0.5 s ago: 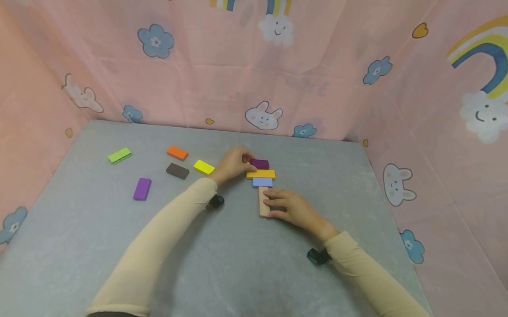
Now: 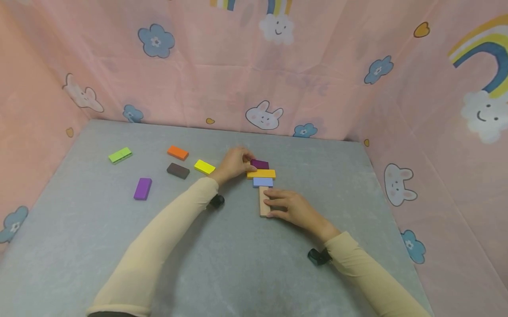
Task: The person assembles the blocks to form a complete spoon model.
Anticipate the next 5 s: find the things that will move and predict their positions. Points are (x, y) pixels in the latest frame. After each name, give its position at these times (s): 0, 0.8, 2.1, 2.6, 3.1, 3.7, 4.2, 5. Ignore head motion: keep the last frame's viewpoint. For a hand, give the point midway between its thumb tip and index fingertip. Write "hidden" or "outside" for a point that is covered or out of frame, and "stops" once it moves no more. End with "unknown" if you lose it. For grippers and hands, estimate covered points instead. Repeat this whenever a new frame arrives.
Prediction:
bright purple block: (143, 188) (143, 188) (143, 188) (143, 188) (143, 187) (143, 187) (148, 181) (176, 163)
left hand: (263, 165) (262, 164) (193, 152) (162, 171) (157, 186) (156, 186) (156, 180) (183, 165)

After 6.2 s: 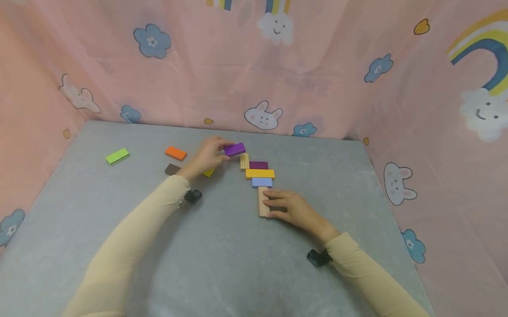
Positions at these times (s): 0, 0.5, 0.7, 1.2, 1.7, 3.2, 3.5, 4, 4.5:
bright purple block: (234, 150) (250, 152) (253, 153) (256, 155) (257, 157) stops
left hand: (240, 151) (255, 152) (258, 153) (261, 154) (261, 155) (262, 156) (262, 155) (261, 153) (232, 143)

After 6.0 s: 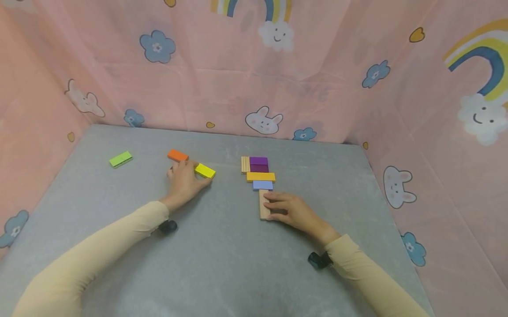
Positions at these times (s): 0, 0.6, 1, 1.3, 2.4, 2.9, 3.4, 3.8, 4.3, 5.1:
bright yellow block: (205, 171) (230, 163) (254, 162) (271, 163) stops
left hand: (213, 172) (236, 165) (260, 163) (276, 164) (280, 163) (280, 163) (279, 164) (278, 163) (256, 151) (189, 168)

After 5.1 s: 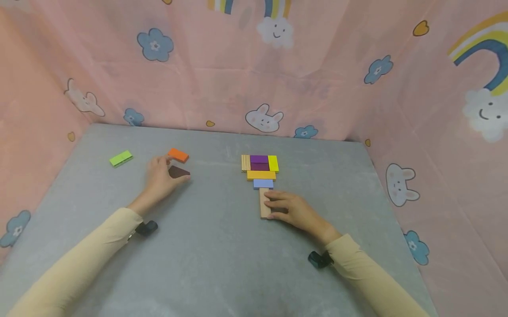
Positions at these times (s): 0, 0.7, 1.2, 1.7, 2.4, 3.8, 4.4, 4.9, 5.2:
dark brown block: (179, 172) (178, 173) (190, 175) (229, 197) (267, 234) (266, 230) stops
left hand: (189, 167) (186, 175) (200, 176) (236, 198) (274, 234) (273, 229) (266, 213) (202, 148) (186, 149)

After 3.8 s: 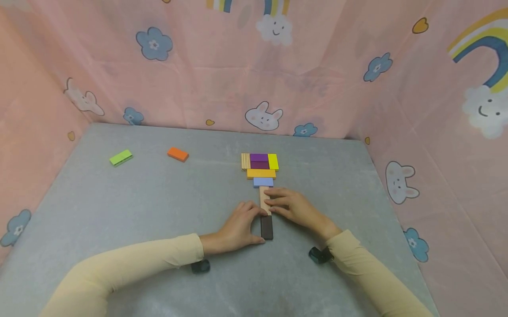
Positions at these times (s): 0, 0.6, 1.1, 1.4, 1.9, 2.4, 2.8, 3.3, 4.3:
red-orange block: (178, 154) (178, 154) (178, 154) (178, 154) (178, 153) (177, 153) (191, 154) (231, 180) (270, 253)
left hand: (273, 227) (266, 211) (202, 147) (186, 148) (186, 155) (186, 155) (200, 157) (238, 182) (276, 253)

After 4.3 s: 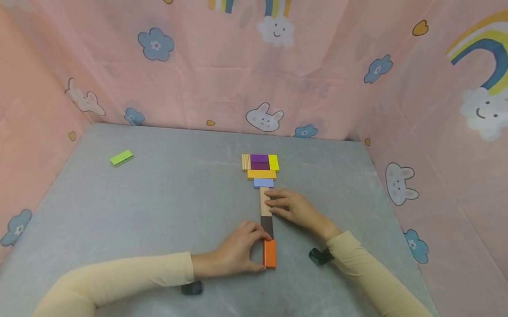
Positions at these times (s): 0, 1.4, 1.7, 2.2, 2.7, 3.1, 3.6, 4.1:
left hand: (276, 253) (273, 256) (272, 255) (245, 203) (169, 155) (128, 153) (124, 160) (124, 161)

